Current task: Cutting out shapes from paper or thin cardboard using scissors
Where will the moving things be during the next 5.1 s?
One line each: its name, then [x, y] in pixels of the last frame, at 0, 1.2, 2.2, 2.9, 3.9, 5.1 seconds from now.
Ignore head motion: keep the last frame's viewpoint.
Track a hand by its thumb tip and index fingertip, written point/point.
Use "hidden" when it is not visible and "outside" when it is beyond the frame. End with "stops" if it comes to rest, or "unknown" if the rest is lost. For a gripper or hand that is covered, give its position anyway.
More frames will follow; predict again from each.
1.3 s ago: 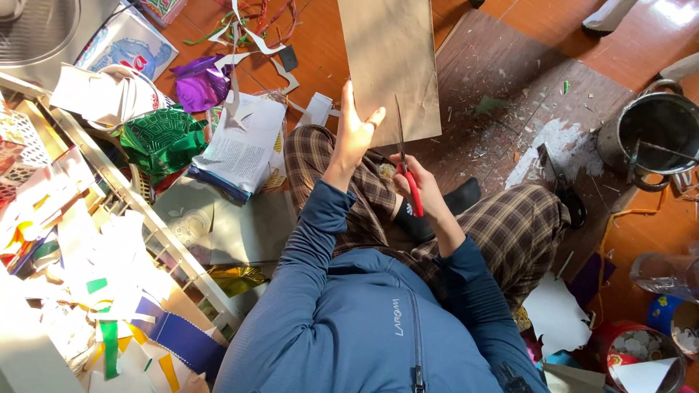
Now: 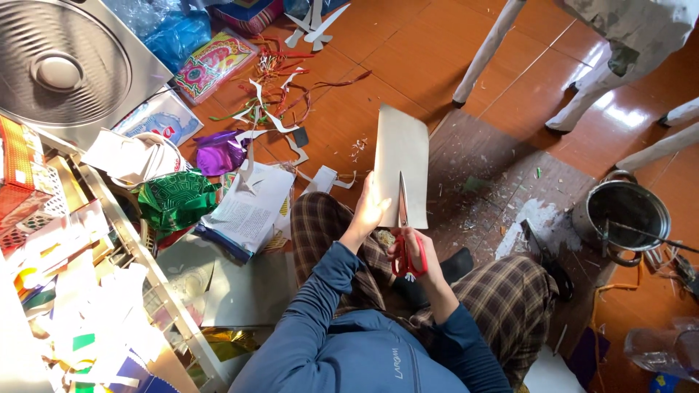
red-handled scissors: [405, 227] [420, 219] [435, 227] [462, 244] [455, 237] [426, 235]
brown thin cardboard sheet: [401, 166] [421, 184] [428, 215] [431, 233] [417, 223] [403, 226]
left hand: [395, 201]/[375, 169] [407, 221]/[395, 187] [414, 246]/[408, 215] [420, 252]/[415, 233] [419, 239]/[414, 225] [405, 226]/[405, 217]
right hand: [404, 225]/[392, 232] [414, 217]/[406, 214] [427, 212]/[423, 222] [453, 234]/[453, 248] [438, 236]/[446, 234] [418, 251]/[422, 233]

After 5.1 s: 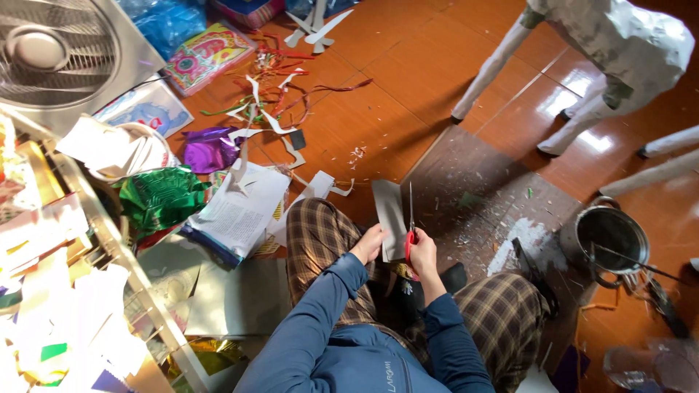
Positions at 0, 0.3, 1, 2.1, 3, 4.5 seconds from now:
red-handled scissors: [411, 229] [410, 229] [411, 214] [427, 203] [394, 219] [394, 221]
brown thin cardboard sheet: [390, 221] [384, 213] [372, 182] [361, 184] [341, 176] [413, 141]
left hand: [392, 220]/[392, 212] [390, 221]/[387, 209] [382, 184]/[380, 177] [381, 211]/[378, 204] [393, 187]/[388, 190] [382, 196]/[384, 165]
right hand: [402, 244]/[407, 228] [401, 238]/[411, 226] [399, 234]/[407, 209] [409, 219]/[427, 197] [383, 222]/[379, 213] [384, 233]/[380, 226]

